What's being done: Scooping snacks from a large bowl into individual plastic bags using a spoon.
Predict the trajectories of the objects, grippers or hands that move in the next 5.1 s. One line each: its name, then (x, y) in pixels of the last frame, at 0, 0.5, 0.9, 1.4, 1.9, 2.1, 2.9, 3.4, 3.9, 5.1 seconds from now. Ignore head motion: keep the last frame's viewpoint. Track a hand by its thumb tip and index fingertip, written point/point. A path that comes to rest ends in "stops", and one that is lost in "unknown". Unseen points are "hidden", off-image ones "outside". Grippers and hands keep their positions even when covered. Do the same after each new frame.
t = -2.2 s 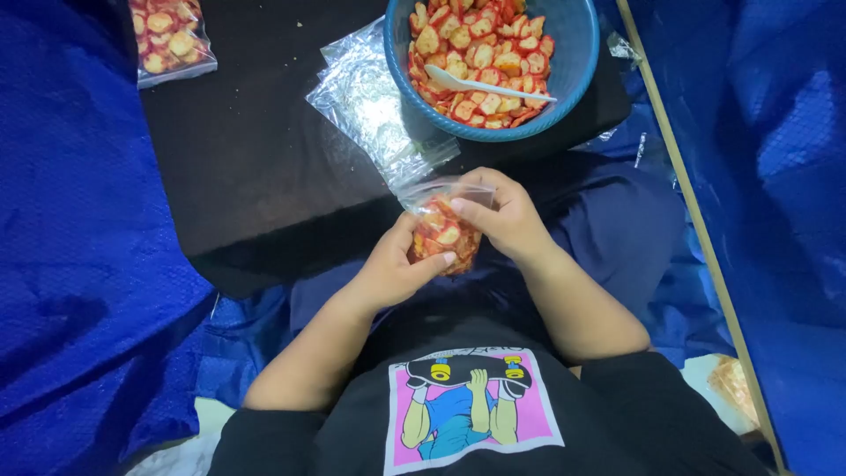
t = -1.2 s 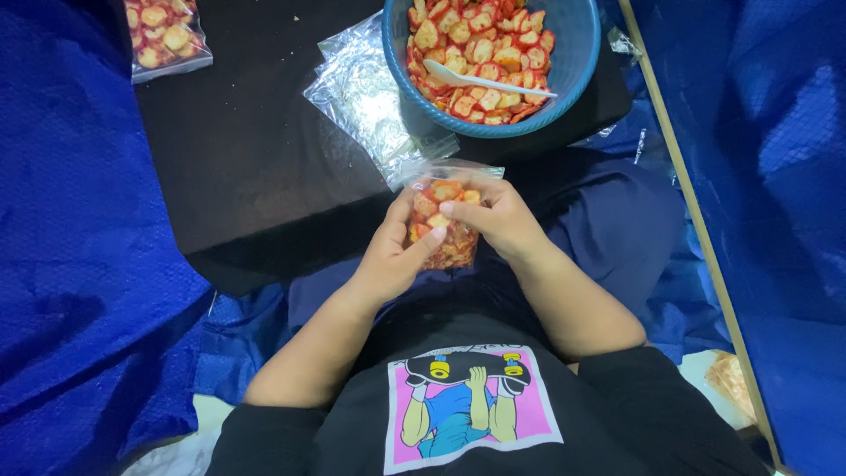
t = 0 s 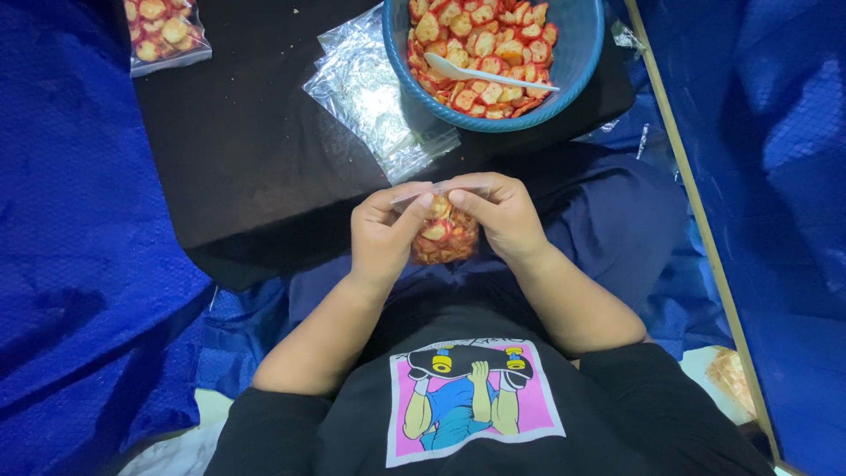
right hand: (446, 196)/(443, 184) (442, 202)/(444, 195) (442, 200)/(443, 197) (435, 206)/(438, 189) (446, 190)/(446, 188) (444, 192)/(445, 189) (443, 196)/(445, 189) (441, 201)/(442, 193) (438, 206)/(442, 201) (449, 204)/(450, 200)

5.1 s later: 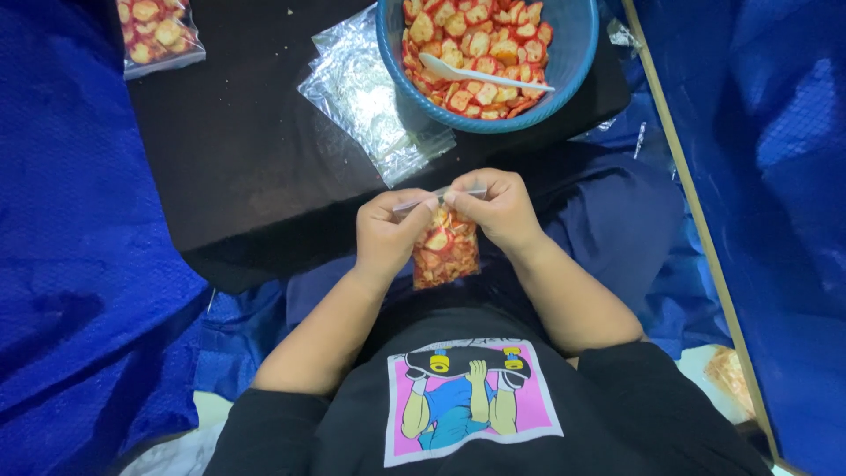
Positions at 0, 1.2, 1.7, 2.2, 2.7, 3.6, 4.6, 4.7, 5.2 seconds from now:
clear zip bag filled with snacks: (444, 243) (447, 249) (440, 245) (442, 242) (437, 242) (454, 165) (417, 178) (426, 190) (426, 178)
left hand: (432, 209)/(430, 201) (435, 210)/(434, 201) (426, 211)/(429, 205) (428, 216)/(432, 209) (428, 215)/(428, 213) (371, 208)/(427, 245) (421, 204)/(418, 182) (425, 206)/(419, 172) (422, 210)/(412, 164)
right hand: (448, 204)/(449, 200) (447, 209)/(447, 205) (452, 210)/(452, 208) (451, 212)/(447, 211) (451, 215)/(448, 214) (477, 216)/(472, 212) (438, 215)/(429, 168) (440, 209)/(435, 193) (442, 194)/(442, 176)

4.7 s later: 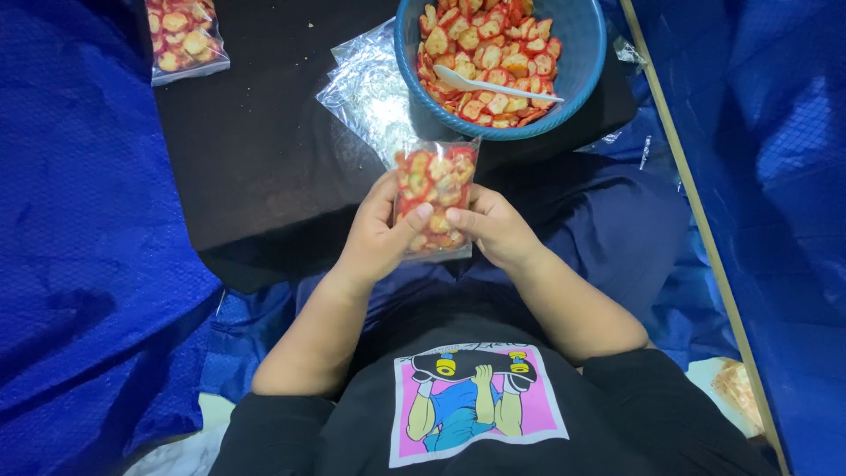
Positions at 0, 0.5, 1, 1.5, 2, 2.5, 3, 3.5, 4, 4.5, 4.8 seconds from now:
clear zip bag filled with snacks: (435, 197) (436, 185) (441, 177) (403, 207) (438, 202) (423, 201) (430, 195) (410, 181) (422, 193) (426, 204) (429, 209)
left hand: (435, 213)/(429, 179) (432, 216)/(422, 171) (425, 211)/(377, 153) (398, 209)/(400, 181) (437, 242)/(426, 193) (424, 215)/(418, 190) (399, 202)/(414, 179) (424, 214)/(404, 177) (429, 214)/(416, 189) (419, 214)/(409, 176) (371, 185)/(387, 172)
right hand: (448, 216)/(444, 200) (450, 201)/(451, 184) (457, 196)/(457, 179) (453, 219)/(466, 180) (440, 240)/(450, 203) (446, 222)/(438, 192) (444, 217)/(440, 187) (442, 223)/(444, 174) (435, 238)/(434, 190) (443, 240)/(444, 207) (448, 241)/(446, 207)

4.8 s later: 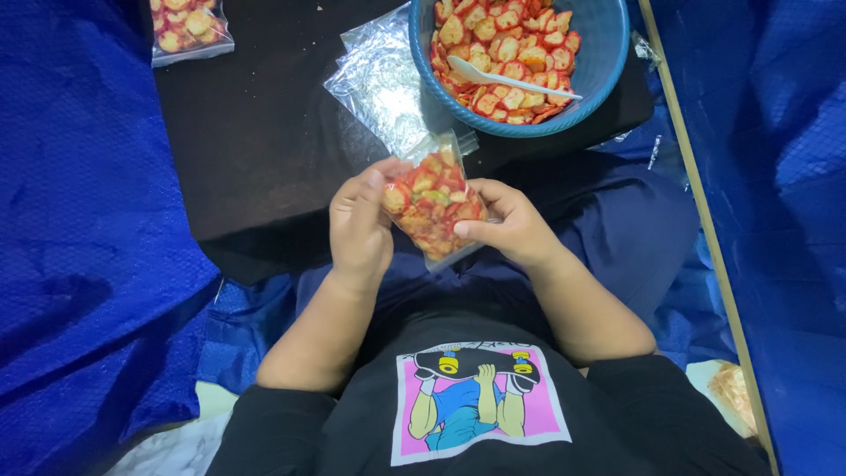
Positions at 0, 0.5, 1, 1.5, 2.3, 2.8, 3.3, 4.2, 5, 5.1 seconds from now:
clear zip bag filled with snacks: (434, 202) (437, 188) (457, 187) (439, 192) (390, 184) (347, 155) (299, 74) (244, 7) outside outside
left hand: (376, 176)/(392, 163) (420, 202)/(417, 168) (399, 201)/(380, 142) (428, 231)/(420, 187) (385, 202)/(372, 162) (360, 184)/(290, 121) (287, 163)/(194, 127) (304, 163)/(252, 123) (308, 164)/(264, 126) (309, 165)/(265, 126)
right hand: (452, 235)/(451, 201) (487, 222)/(484, 149) (470, 205)/(481, 168) (464, 224)/(458, 171) (449, 172)/(448, 121) (382, 184)/(382, 122) (328, 133)/(324, 46) (295, 100)/(271, 55) (275, 84)/(261, 22) (272, 92)/(255, 33)

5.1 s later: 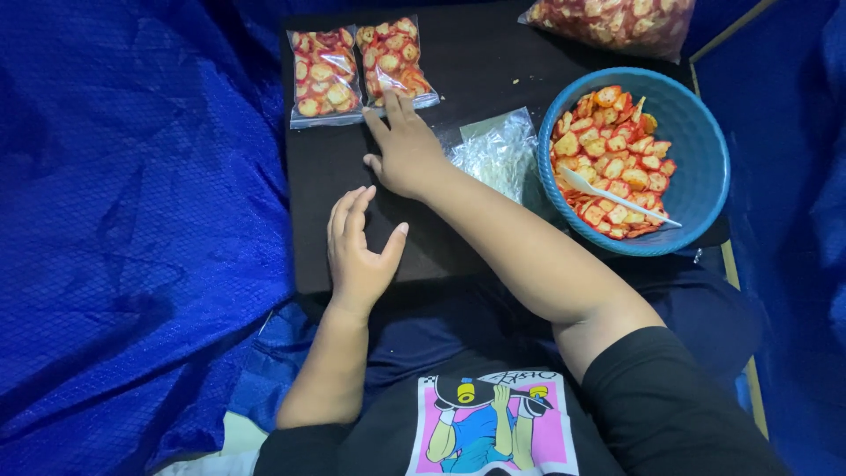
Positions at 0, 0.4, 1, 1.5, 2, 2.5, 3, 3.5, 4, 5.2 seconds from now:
clear zip bag filled with snacks: (394, 62) (416, 97) stops
empty clear zip bag: hidden hidden (487, 212) (497, 228) (557, 268) (543, 293) (532, 269) (542, 280) (541, 277) (532, 247)
left hand: (401, 231)/(372, 192) (408, 237)/(379, 199) (481, 261)/(471, 220) (485, 260)/(461, 199) (477, 231)/(453, 172) (519, 280)/(522, 252) (499, 266)/(499, 237) (542, 293)/(541, 239) (552, 291)/(559, 254) (574, 307)/(545, 213)
right hand: (370, 159)/(368, 109) (449, 241)/(446, 189) (490, 285)/(488, 252) (516, 274)/(509, 256) (621, 257)/(593, 243) (633, 278)/(565, 243) (590, 273)/(585, 261) (568, 293)/(578, 278) (551, 304)/(557, 296) (564, 255)/(536, 246)

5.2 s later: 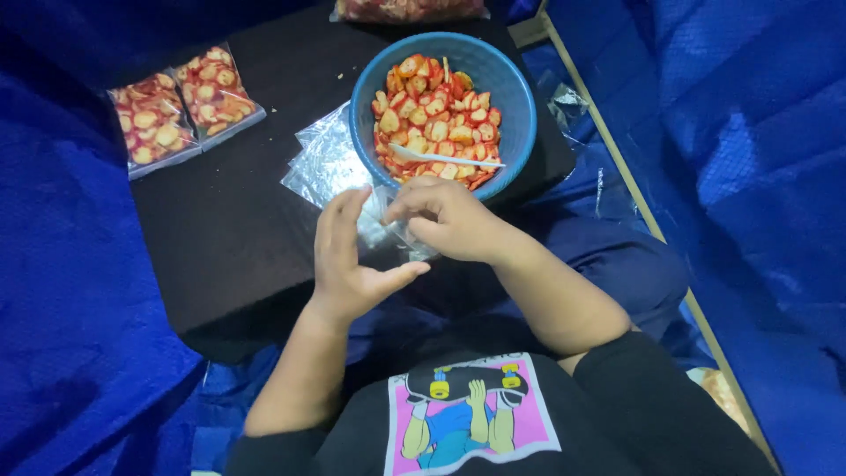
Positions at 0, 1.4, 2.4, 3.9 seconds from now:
empty clear zip bag: (390, 225) (409, 225) (393, 240) (367, 221)
white plastic spoon: (442, 159) (442, 159) (442, 159) (452, 211)
left hand: (430, 264)/(366, 188) (290, 224)/(274, 190) (425, 269)/(383, 180) (409, 255)/(353, 171)
right hand: (417, 223)/(391, 222) (429, 251)/(423, 203) (393, 238)/(381, 203) (471, 213)/(470, 200)

